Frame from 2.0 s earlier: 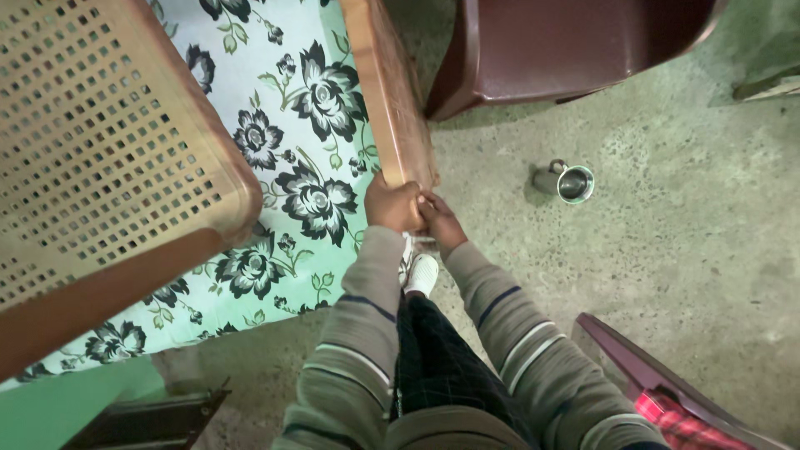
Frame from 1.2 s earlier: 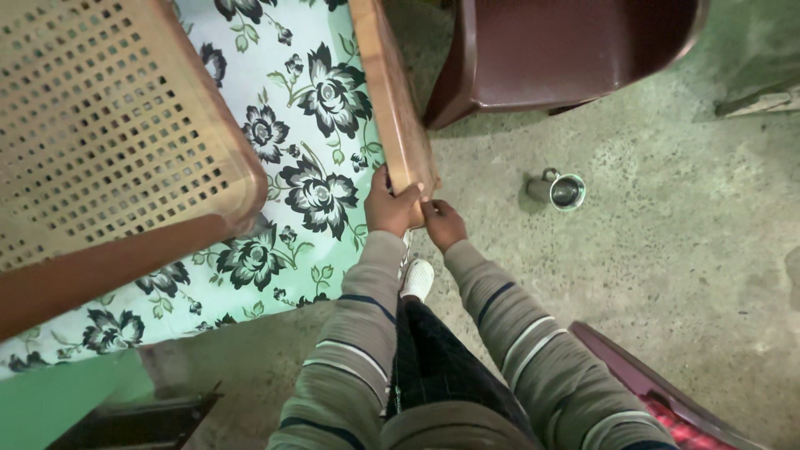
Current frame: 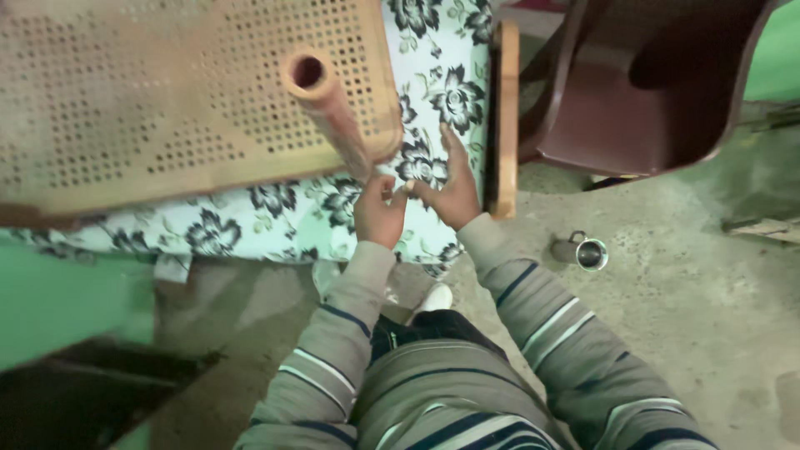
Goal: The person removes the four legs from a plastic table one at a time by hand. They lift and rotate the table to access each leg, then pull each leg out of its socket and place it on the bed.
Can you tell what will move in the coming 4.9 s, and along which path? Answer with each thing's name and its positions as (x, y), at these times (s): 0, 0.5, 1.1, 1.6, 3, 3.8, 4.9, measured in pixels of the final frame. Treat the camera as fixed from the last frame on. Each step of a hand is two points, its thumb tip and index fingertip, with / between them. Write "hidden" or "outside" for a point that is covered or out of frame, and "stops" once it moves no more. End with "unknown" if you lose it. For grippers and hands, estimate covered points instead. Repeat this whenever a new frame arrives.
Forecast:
tan perforated plastic table panel: (169, 87) (208, 109) (204, 105) (222, 111) (222, 86) (223, 87) (235, 80)
tan plastic table leg: (331, 112) (418, 137) (424, 177) (412, 164) (393, 183) (376, 170) (457, 210)
left hand: (408, 189)/(393, 181) (399, 164)/(393, 139) (403, 199)/(404, 177) (342, 209)/(361, 176) (360, 201)/(367, 169) (335, 201)/(344, 158) (339, 202)/(350, 159)
right hand: (410, 186)/(447, 127) (375, 159)/(388, 133) (367, 169)/(389, 152) (370, 164)/(393, 151) (345, 201)/(339, 175) (335, 175)/(353, 148) (435, 189)/(473, 180)

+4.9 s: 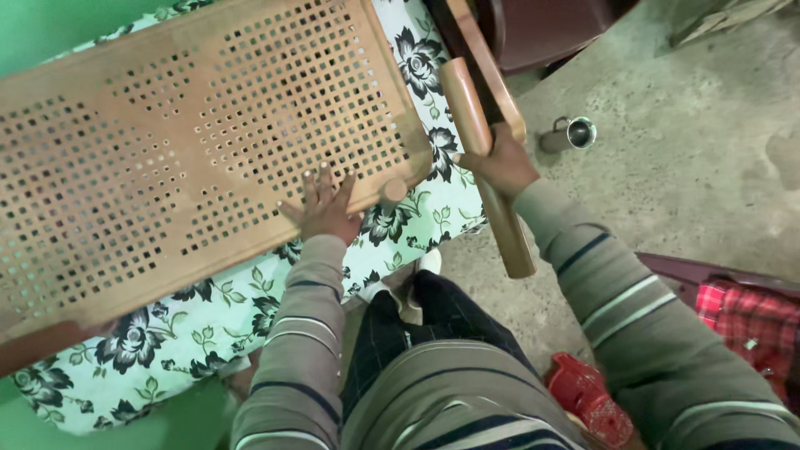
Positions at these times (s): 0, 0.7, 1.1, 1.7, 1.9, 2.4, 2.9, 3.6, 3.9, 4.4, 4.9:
tan perforated plastic table panel: (188, 150) (203, 134) stops
tan plastic table leg: (489, 169) (468, 81) (456, 67) (449, 77) (457, 75) (463, 73) (467, 71) (453, 71) stops
left hand: (362, 217)/(351, 172) (359, 218)/(350, 178) (361, 217)/(349, 176) (496, 130)/(476, 96) (494, 126)/(467, 114) (494, 136)/(472, 114) (490, 142)/(467, 116) (500, 153)/(483, 132) (492, 158)/(485, 136) (486, 167)/(481, 138) (484, 168)/(481, 140)
right hand: (458, 160)/(485, 134) (454, 104)/(477, 66) (443, 99)/(465, 57) (456, 140)/(466, 111) (467, 156)/(485, 126) (481, 179)/(504, 150) (483, 172)/(505, 152) (497, 161)/(517, 151) (500, 140)/(526, 117) (502, 145)/(521, 143) (497, 135)/(512, 126)

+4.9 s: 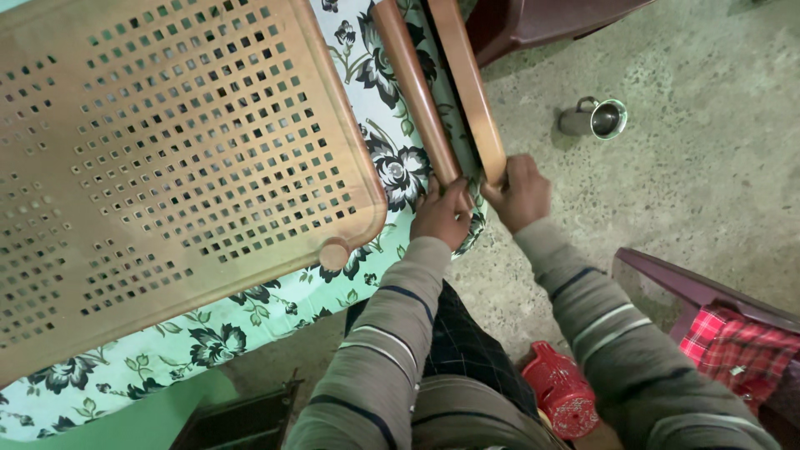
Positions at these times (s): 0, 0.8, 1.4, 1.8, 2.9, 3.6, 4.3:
tan plastic tabletop: (470, 85) (463, 65) (467, 91) (468, 102) (435, 110) stops
tan plastic table leg: (421, 104) (420, 106) (426, 112) (423, 109) (389, 112) stops
left hand: (465, 215)/(464, 177) (466, 219)/(463, 181) (460, 215)/(457, 181) (458, 215)/(454, 173) (422, 235)/(421, 222) (261, 298)/(256, 287) (18, 392)/outside
right hand: (483, 180)/(504, 172) (478, 174)/(510, 160) (477, 219)/(506, 198) (475, 229)/(509, 198) (389, 267)/(403, 227) (248, 316)/(243, 279) outside

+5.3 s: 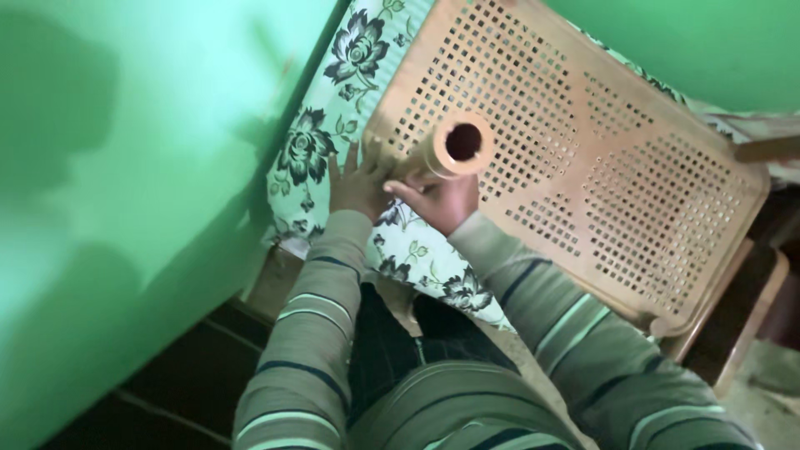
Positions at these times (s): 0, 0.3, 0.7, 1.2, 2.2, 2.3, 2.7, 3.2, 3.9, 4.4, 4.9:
tan perforated plastic table panel: (575, 162) (585, 166) (590, 176) (589, 168) (566, 181) stops
tan plastic table leg: (438, 156) (464, 154) (462, 163) (523, 100) (520, 196) (546, 215) (635, 296) (695, 349) (653, 318) (648, 315) (647, 312)
left hand: (395, 183)/(392, 153) (404, 191)/(403, 159) (411, 195)/(407, 162) (403, 193)/(404, 167) (500, 258)/(489, 232) (525, 274)/(511, 252) (602, 339)/(590, 323) (675, 399)/(657, 379) (644, 360)/(625, 338) (635, 362)/(623, 331) (633, 367)/(625, 331)
right hand: (391, 188)/(410, 178) (403, 177)/(421, 154) (400, 182)/(422, 150) (446, 146)/(465, 139) (491, 252)/(487, 244) (513, 277)/(511, 262) (575, 362)/(593, 341) (649, 410)/(663, 402) (624, 381)/(634, 382) (610, 380)/(630, 387) (607, 379)/(631, 387)

